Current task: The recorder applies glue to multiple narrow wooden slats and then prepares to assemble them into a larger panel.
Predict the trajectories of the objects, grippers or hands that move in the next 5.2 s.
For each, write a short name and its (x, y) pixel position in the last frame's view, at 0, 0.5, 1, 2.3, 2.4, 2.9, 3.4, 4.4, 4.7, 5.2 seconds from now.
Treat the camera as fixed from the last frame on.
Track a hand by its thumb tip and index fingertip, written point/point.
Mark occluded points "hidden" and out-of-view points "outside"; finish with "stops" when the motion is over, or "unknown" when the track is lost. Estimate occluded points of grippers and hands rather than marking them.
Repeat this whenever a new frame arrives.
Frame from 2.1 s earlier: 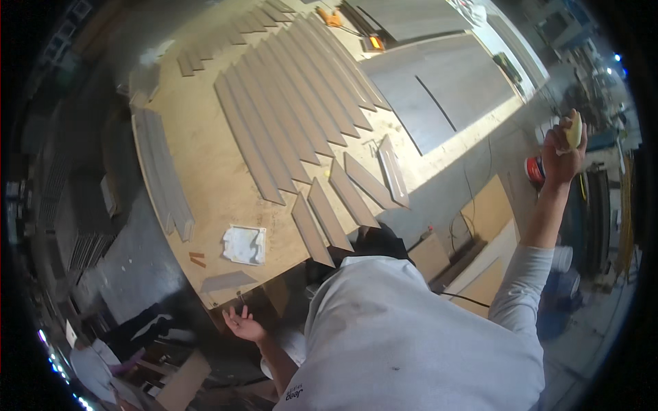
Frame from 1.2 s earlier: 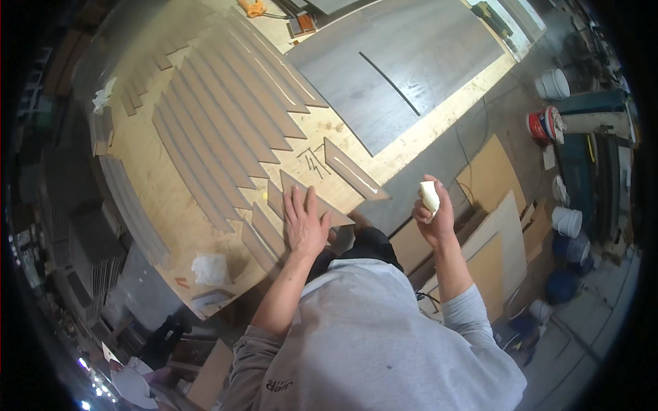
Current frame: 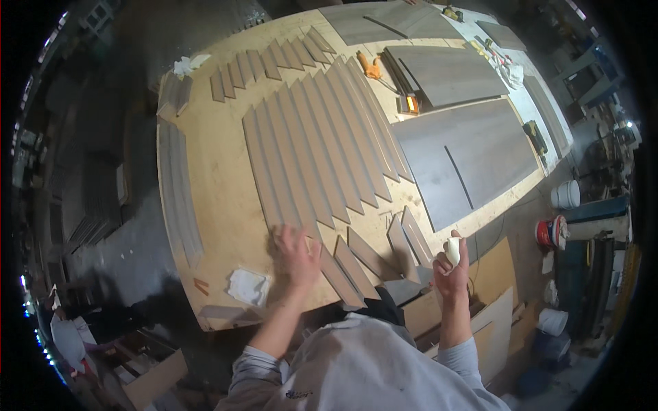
small white glue bottle: (452, 252) (395, 135) (319, 30) (318, 36) (319, 36) (316, 36) (317, 38) (323, 47) (326, 98) (333, 199)
left hand: (317, 244)/(304, 228) (242, 172)/(231, 162) (240, 184)/(229, 172) (245, 172)/(230, 164) (244, 171)/(230, 164) (245, 172)/(230, 164) (245, 173)/(231, 165) (242, 180)/(230, 168) (244, 177)/(232, 168) (285, 189)/(284, 174)
right hand: (464, 239)/(453, 233) (402, 121)/(394, 120) (311, 27)/(319, 29) (318, 24)/(323, 28) (319, 25)/(325, 28) (312, 28)/(319, 32) (314, 29)/(322, 33) (317, 41)/(326, 43) (329, 84)/(324, 91) (334, 177)/(329, 186)

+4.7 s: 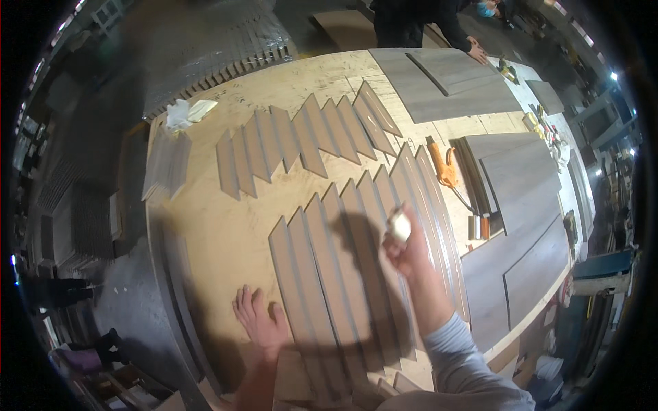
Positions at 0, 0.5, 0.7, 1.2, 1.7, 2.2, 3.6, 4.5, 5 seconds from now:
small white glue bottle: (400, 227) (410, 391) outside outside outside outside (425, 313) (387, 117) (387, 125)
left hand: (276, 307)/(259, 292) (350, 369)/(349, 356) outside outside outside outside (257, 274)/(241, 260) (252, 278)/(240, 264) unknown
right hand: (406, 206)/(396, 214) (418, 377)/(407, 378) outside/(404, 410) outside outside outside (431, 304)/(421, 296) (378, 111)/(385, 110) (380, 118)/(385, 118)

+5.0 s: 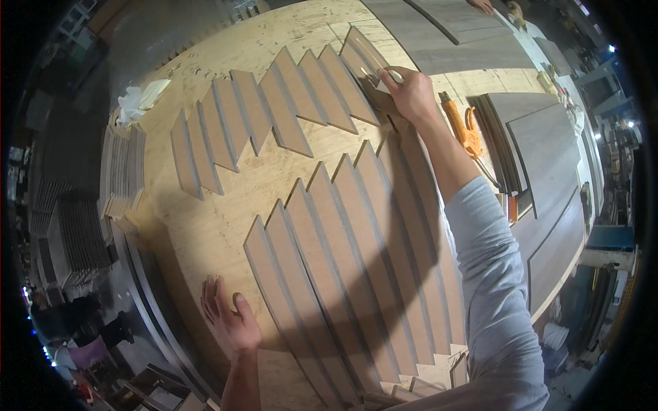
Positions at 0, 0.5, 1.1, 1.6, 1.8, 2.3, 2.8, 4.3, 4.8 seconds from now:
small white glue bottle: (389, 81) (402, 99) (340, 47) (352, 57) (366, 79) (383, 61) (320, 49) (387, 88) (398, 94)
right hand: (380, 72)/(386, 72) (395, 91)/(400, 87) (331, 40)/(344, 38) (344, 49)/(356, 48) (358, 66)/(368, 66) (362, 56)/(370, 57) (302, 45)/(318, 40) (378, 74)/(365, 63) (386, 86)/(378, 80)

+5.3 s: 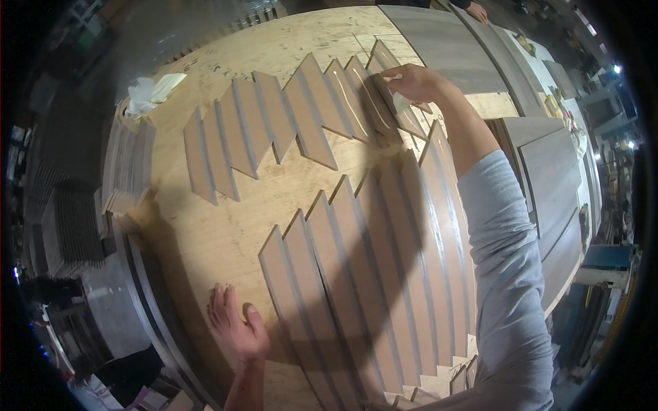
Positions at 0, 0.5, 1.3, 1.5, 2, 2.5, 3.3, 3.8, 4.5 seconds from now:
small white glue bottle: (401, 98) (398, 73) (387, 64) (421, 50) (433, 106) (333, 61) (342, 83) (366, 74) (318, 83)
right hand: (391, 86)/(380, 73) (391, 63)/(391, 59) (379, 53)/(388, 51) (422, 42)/(418, 46) (435, 86)/(421, 91) (324, 53)/(337, 53) (334, 70)/(345, 68) (342, 75)/(353, 74) (307, 71)/(316, 68)

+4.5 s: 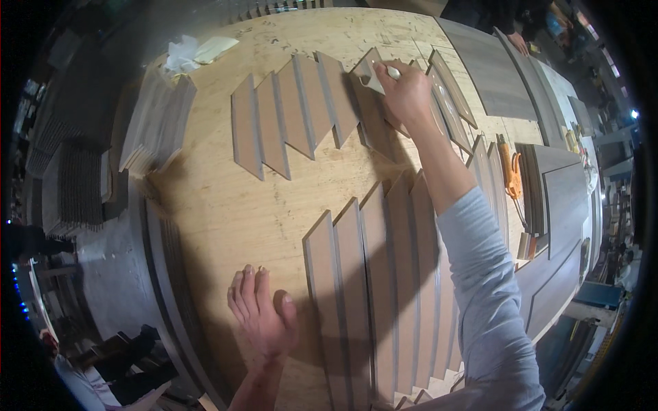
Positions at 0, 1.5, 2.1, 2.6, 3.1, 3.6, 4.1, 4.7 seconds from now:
small white glue bottle: (382, 78) (358, 70) (370, 85) (327, 53) (337, 94) (359, 116) (391, 249) (444, 394)
right hand: (376, 64)/(382, 63) (354, 59)/(362, 58) (359, 76)/(366, 73) (323, 45)/(330, 43) (331, 82)/(337, 78) (370, 98)/(357, 104) (395, 231)/(375, 230) (451, 377)/(440, 381)

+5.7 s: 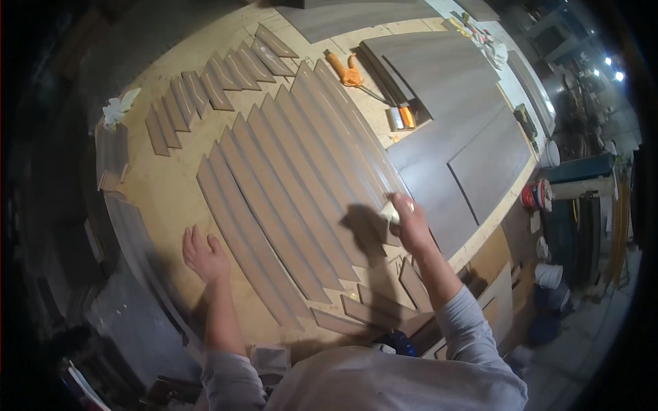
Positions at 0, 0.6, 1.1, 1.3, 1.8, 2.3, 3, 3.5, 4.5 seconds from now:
small white glue bottle: (394, 211) (309, 81) (314, 89) (325, 102) (363, 159) (401, 230) (343, 132) (297, 89) (376, 219)
right hand: (396, 195)/(385, 197) (302, 72)/(310, 73) (306, 78)/(314, 80) (317, 90)/(325, 91) (357, 146)/(361, 150) (395, 220)/(397, 220) (337, 119)/(339, 121) (289, 79)/(299, 81) (369, 207)/(373, 208)

